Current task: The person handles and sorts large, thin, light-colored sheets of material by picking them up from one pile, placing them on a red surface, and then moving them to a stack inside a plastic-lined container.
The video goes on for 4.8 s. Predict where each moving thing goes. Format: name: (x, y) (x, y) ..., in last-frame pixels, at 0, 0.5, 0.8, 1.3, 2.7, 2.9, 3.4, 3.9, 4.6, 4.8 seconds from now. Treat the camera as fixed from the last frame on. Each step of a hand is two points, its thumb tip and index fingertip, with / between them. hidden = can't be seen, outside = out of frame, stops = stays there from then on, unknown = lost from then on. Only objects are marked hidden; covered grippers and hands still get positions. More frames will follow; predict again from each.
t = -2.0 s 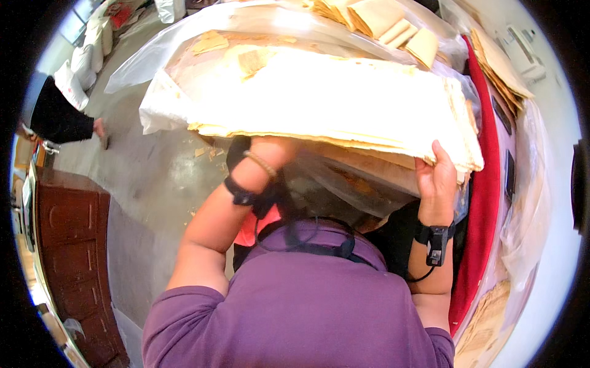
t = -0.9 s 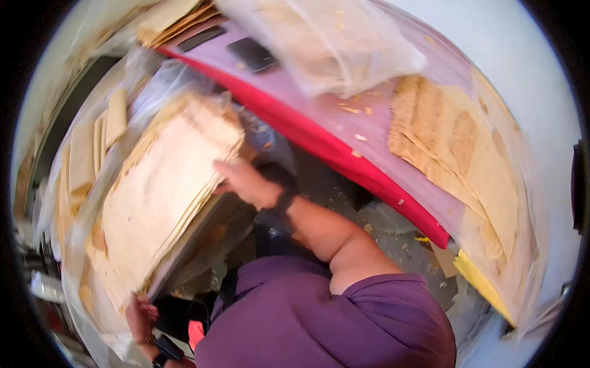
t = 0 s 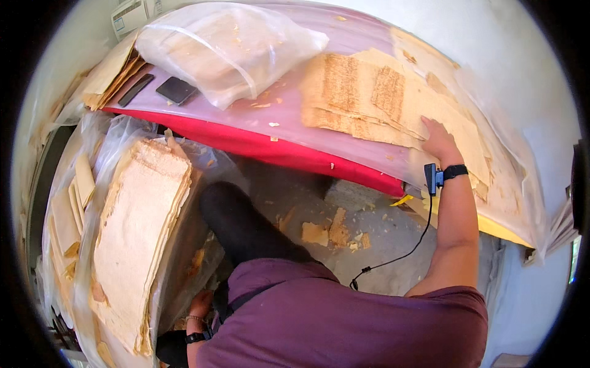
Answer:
bundle of tan sheets: (406, 106) (409, 104) (408, 104) (388, 103) (389, 106) (388, 104) (390, 97) (367, 96) (360, 122) (360, 126)
left hand: (211, 294)/(210, 291) (213, 294)/(213, 291) (214, 293)/(214, 292) (214, 296)/(214, 294) (212, 299)/(211, 296) (212, 299)/(211, 296) (216, 299)/(212, 294) (192, 282)/(189, 275) (298, 169)/(307, 137) (298, 160)/(311, 134)
right hand: (428, 143)/(423, 119) (431, 131)/(423, 113) (433, 126)/(424, 113) (422, 136)/(412, 123) (387, 134)/(377, 110) (386, 129)/(373, 109) (406, 121)/(397, 109) (414, 119)/(400, 101) (361, 167)/(373, 146) (361, 177)/(373, 147)

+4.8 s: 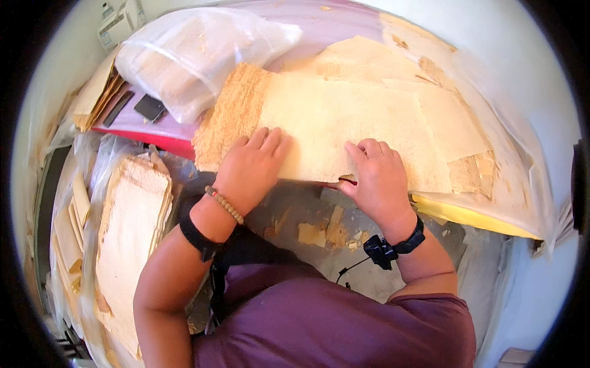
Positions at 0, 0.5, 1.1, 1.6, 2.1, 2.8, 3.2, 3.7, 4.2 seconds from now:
bundle of tan sheets: (336, 124) (338, 112) (312, 93) (292, 150) (267, 163) (274, 150) (305, 135) (339, 132) (360, 139)
torn bundle of tan sheets: hidden hidden hidden hidden hidden hidden hidden (172, 95) (279, 115)
left hand: (271, 168)/(282, 139) (274, 135)/(285, 120) (279, 114)/(279, 113) (265, 198)/(265, 181) (245, 209)/(239, 191) (270, 184)/(272, 161) (275, 168)/(268, 171) (262, 140)/(252, 132) (253, 125)/(237, 102)
right hand: (341, 182)/(353, 148) (378, 156)/(372, 128) (396, 124)/(374, 100) (374, 176)/(354, 161) (366, 181)/(354, 163) (334, 174)/(315, 159) (333, 172)/(315, 157) (327, 173)/(316, 152) (332, 181)/(319, 165)

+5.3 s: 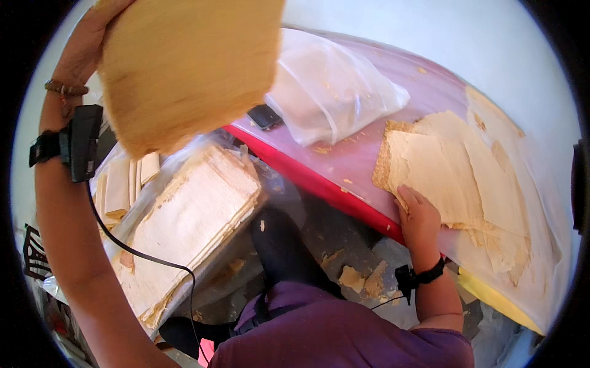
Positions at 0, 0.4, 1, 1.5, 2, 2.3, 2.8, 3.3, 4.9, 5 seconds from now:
bundle of tan sheets: (429, 177) (424, 166) (415, 169) (379, 198) (374, 189) (400, 94) (322, 48) (317, 87) (298, 143) (298, 143)
torn bundle of tan sheets: (189, 69) (276, 28) (301, 66) stops
left hand: (129, 5)/(140, 7) (218, 5)/(226, 6) (281, 140)/(281, 118) (287, 198)/(297, 146) (340, 218)/(363, 206) (340, 107)/(337, 94) (281, 55)/(279, 58) (279, 93)/(281, 98) (324, 161)/(329, 169) (320, 165)/(325, 172)
right hand: (401, 201)/(401, 188) (401, 204)/(402, 191) (404, 214)/(397, 193) (388, 269)/(380, 256) (379, 272)/(375, 257) (391, 276)/(384, 273) (336, 229)/(330, 221) (333, 226)/(326, 220) (392, 159)/(390, 157) (390, 161)/(388, 159)

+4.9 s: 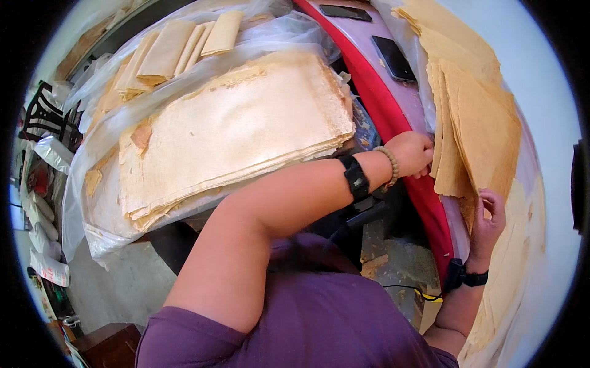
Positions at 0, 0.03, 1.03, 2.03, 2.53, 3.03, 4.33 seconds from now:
thin tan sheet with brown streak: (484, 129) (483, 128) (452, 70) (212, 139) (207, 138) (210, 136) (217, 131)
left hand: (436, 155)/(433, 164) (431, 156)/(428, 164) (157, 180)/(167, 173) (177, 168)/(160, 145) (235, 178)/(230, 148) (234, 176)/(231, 147) (171, 134)/(178, 132)
right hand: (483, 200)/(483, 197) (480, 200)/(481, 197) (435, 133)/(440, 112) (353, 126)/(348, 123) (358, 128)/(345, 124) (350, 143)/(339, 138) (232, 168)/(216, 145)

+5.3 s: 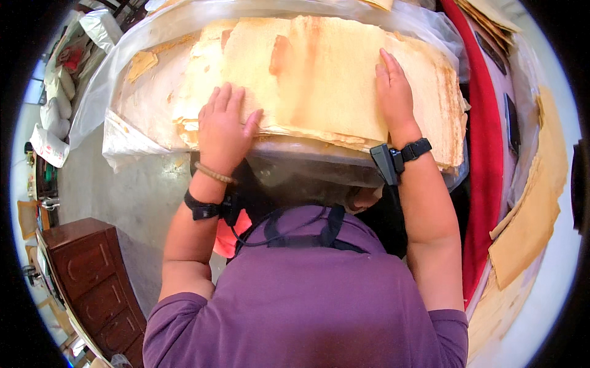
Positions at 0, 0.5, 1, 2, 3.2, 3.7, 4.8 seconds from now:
thin tan sheet with brown streak: (309, 78) (315, 77) (317, 76) (310, 53) (337, 47) (325, 80) (368, 111)
left hand: (256, 109)/(237, 86) (260, 99)/(242, 81) (311, 139)/(309, 94) (346, 165)/(352, 141) (234, 87)/(249, 74) (224, 86)/(237, 93) (275, 140)/(297, 105)
right hand: (377, 65)/(381, 49) (374, 68)/(369, 72) (372, 68)/(367, 71) (347, 61)/(340, 59) (440, 66)/(418, 54) (404, 97)/(404, 85) (400, 162)/(403, 137)

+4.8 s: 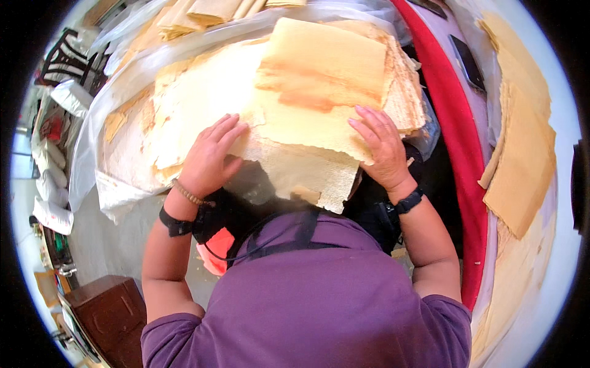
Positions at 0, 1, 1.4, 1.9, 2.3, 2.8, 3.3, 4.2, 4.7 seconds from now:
thin tan sheet with brown streak: (313, 106) (316, 103) (320, 112) (319, 112) (321, 68) (319, 70) (325, 88) (316, 96) (307, 97)
left hand: (235, 159)/(243, 122) (245, 170)/(256, 135) (248, 155)/(268, 137) (260, 137)/(276, 125) (271, 72)/(266, 81) (276, 74)/(262, 79) (272, 96)/(281, 82) (294, 105)/(300, 78) (287, 123)/(294, 92)
right hand: (361, 144)/(351, 118) (361, 136)/(359, 100) (372, 140)/(360, 122) (373, 127)/(366, 119) (368, 84)/(375, 101) (317, 113)/(319, 78) (372, 99)/(368, 88) (362, 77)/(373, 85) (321, 101)/(324, 74)

